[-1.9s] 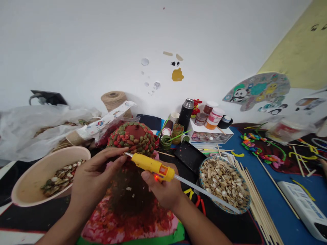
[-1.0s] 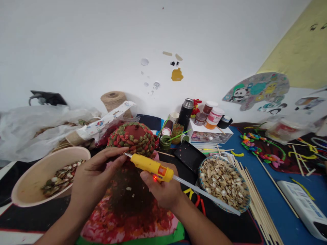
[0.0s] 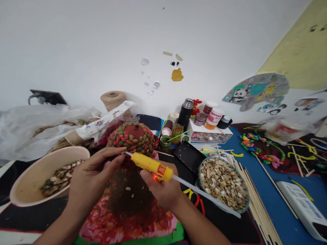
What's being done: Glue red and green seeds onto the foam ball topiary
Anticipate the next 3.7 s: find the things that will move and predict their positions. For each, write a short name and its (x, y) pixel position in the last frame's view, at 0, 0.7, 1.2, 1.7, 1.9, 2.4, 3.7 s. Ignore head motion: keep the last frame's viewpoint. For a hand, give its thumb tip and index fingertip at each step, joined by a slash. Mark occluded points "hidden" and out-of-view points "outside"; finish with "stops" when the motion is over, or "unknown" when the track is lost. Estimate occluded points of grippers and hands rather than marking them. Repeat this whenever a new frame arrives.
yellow hot glue gun: (151, 166) (150, 166) (147, 167) (160, 159) (166, 156) (164, 157) (160, 157)
green painted seed: (123, 153) (122, 153) (117, 150) (112, 135) hidden hidden hidden
left hand: (125, 156)/(124, 151) (124, 154)/(122, 151) (119, 152)/(118, 150) (105, 136)/(109, 132) (130, 135)/(134, 135) (130, 135)/(134, 137) (134, 136)/(136, 138)
right hand: (139, 169)/(139, 178) (137, 169)/(136, 173) (134, 172)/(138, 180) (148, 162)/(148, 174) (154, 157)/(154, 172) (152, 158)/(152, 169) (148, 159)/(146, 169)

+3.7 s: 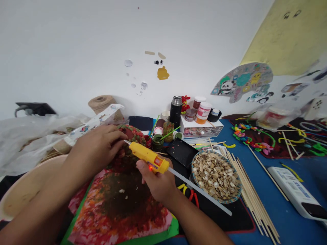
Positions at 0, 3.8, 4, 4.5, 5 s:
yellow hot glue gun: (148, 157) (133, 176) (136, 174) (141, 165) (147, 160)
right hand: (134, 160)/(135, 169) (117, 184)/(129, 184) (119, 180)/(130, 184) (125, 170)/(128, 172) (132, 164)/(134, 172)

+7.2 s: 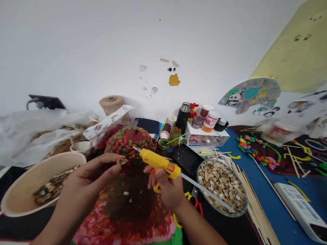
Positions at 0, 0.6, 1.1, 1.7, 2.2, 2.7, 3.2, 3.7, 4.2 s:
yellow hot glue gun: (159, 163) (152, 170) (152, 171) (151, 170) (152, 170) (151, 170) (151, 170) (155, 167) (159, 164)
red painted seed: (122, 161) (124, 157) (124, 157) (124, 157) (123, 158) (122, 157) (120, 157) (112, 154) (101, 137)
left hand: (123, 163)/(121, 160) (125, 160)/(122, 157) (125, 160)/(123, 157) (125, 160)/(123, 157) (124, 160)/(122, 157) (123, 160)/(121, 155) (120, 160)/(120, 156) (109, 157)/(110, 153) (101, 140)/(103, 136)
right hand: (157, 168)/(143, 174) (144, 177)/(141, 186) (145, 175)/(146, 189) (145, 177)/(147, 190) (145, 176)/(149, 190) (145, 174)/(148, 188) (144, 174)/(148, 187) unknown

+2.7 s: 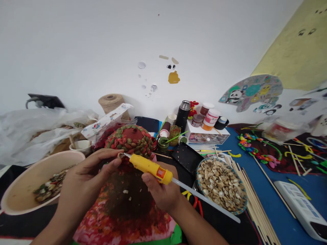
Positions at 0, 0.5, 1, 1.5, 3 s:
yellow hot glue gun: (150, 168) (150, 168) (154, 165) (158, 162) (158, 162)
red painted seed: (121, 155) (119, 156) (111, 153) (99, 135) hidden
left hand: (121, 158)/(120, 153) (118, 158)/(119, 155) (108, 155)/(109, 152) (99, 138)/(102, 134) (125, 136)/(131, 137)

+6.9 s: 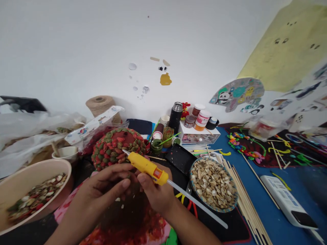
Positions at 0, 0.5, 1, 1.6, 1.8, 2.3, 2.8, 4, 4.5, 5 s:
yellow hot glue gun: (148, 167) (146, 167) (157, 162) (161, 163) (163, 159) (152, 166) (147, 172) (142, 175) stops
green painted seed: hidden hidden hidden hidden hidden (106, 174) (105, 166) (112, 164) (111, 164) (109, 163)
left hand: (133, 179)/(134, 170) (135, 182)/(134, 180) (139, 194)/(145, 168) (142, 213)/(152, 175) (139, 210)/(146, 185) (106, 172)/(108, 170) (106, 162)/(105, 159) (115, 163)/(110, 160) (113, 163)/(109, 159) (111, 164)/(109, 157)
right hand: (137, 175)/(131, 177) (136, 174)/(135, 186) (155, 169)/(141, 174) (160, 168)/(139, 172) (165, 164)/(140, 169) (150, 174)/(135, 181) (142, 181)/(131, 190) (133, 184)/(136, 197) (133, 182)/(138, 195) (134, 183)/(138, 193)

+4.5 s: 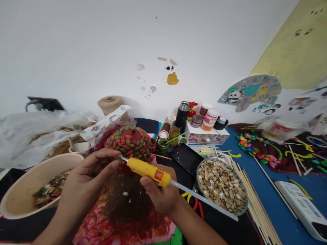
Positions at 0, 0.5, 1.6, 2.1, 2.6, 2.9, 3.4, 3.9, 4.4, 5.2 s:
yellow hot glue gun: (148, 171) (148, 171) (147, 171) (146, 171) (159, 163) (165, 158) (163, 158) (158, 161) stops
green painted seed: (120, 159) (119, 158) (116, 157) (100, 148) (113, 137) hidden hidden hidden hidden hidden
left hand: (122, 159)/(118, 155) (120, 159)/(118, 152) (117, 160)/(113, 154) (96, 150)/(94, 141) (108, 141)/(110, 134) (130, 142)/(137, 141) (134, 139)/(138, 139) (128, 139)/(136, 139) (132, 141)/(137, 137) (130, 139)/(134, 139)
right hand: (140, 177)/(144, 191) (141, 178)/(145, 189) (140, 177)/(144, 188) (138, 177)/(140, 187) (152, 166)/(145, 179) (162, 160)/(149, 175) (159, 160)/(148, 176) (152, 164)/(143, 174) (154, 164)/(147, 177) (153, 163)/(144, 173)

